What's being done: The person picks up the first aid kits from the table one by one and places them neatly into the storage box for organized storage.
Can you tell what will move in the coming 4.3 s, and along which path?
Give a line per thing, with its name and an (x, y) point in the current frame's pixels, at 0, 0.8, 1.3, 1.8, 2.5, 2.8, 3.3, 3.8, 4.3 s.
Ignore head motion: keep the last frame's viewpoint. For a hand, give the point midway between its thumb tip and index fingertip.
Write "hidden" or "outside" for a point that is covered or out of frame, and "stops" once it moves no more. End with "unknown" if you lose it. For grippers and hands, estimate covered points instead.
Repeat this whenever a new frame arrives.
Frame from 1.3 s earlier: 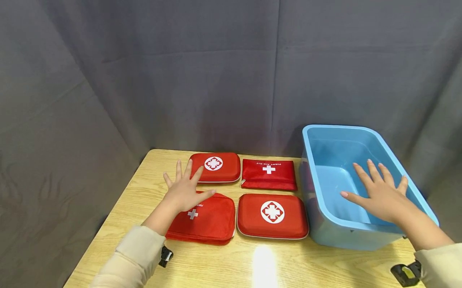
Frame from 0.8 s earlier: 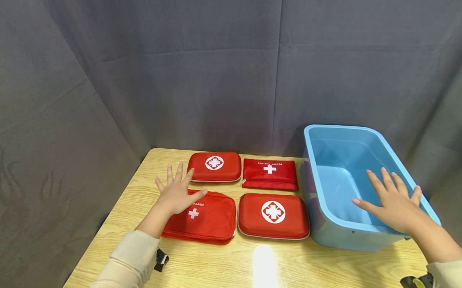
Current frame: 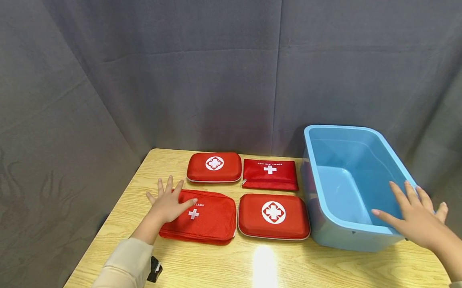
left hand: (193, 187) (182, 195) (177, 198) (174, 202) (174, 206) (175, 206) (172, 210) stops
right hand: (374, 192) (391, 199) (398, 201) (402, 206) (406, 208) (407, 208) (407, 210) stops

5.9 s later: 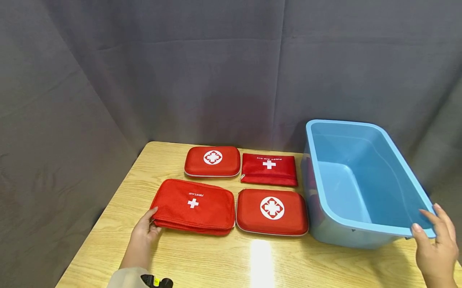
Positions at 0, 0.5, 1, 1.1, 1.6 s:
large red fabric first aid bag: (193, 206) (192, 205) (187, 201) (184, 199) (198, 177)
left hand: (164, 203) (167, 200) (155, 199) (153, 197) (160, 177)

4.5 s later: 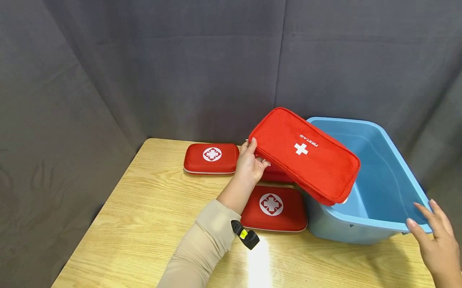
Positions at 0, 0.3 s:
large red fabric first aid bag: (304, 154) (313, 155)
left hand: (255, 137) (264, 135)

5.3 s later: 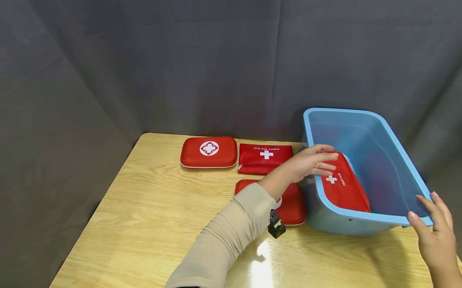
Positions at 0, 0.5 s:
left hand: (328, 153) (288, 154)

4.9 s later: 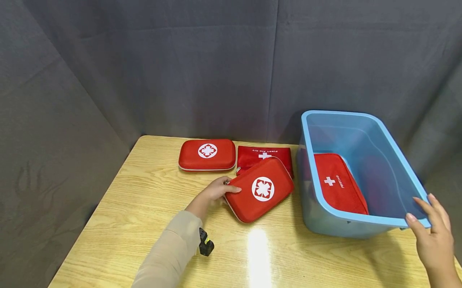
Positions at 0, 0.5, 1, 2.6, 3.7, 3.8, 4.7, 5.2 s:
large red hard-shell first aid case: (260, 190) (259, 173) (267, 155) (334, 143) (363, 157) (363, 158) (355, 174) (349, 181)
left hand: (239, 184) (241, 177) (250, 164) (314, 153) (341, 163) (340, 162) (334, 173) (331, 179)

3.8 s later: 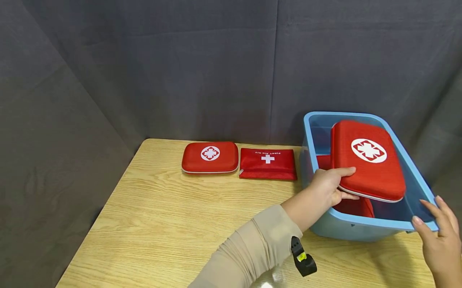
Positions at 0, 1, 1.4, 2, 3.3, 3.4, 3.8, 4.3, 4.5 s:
large red hard-shell first aid case: (367, 159) (360, 176) (353, 183) hidden (342, 186) stops
left hand: (344, 164) (337, 175) (335, 181) unknown

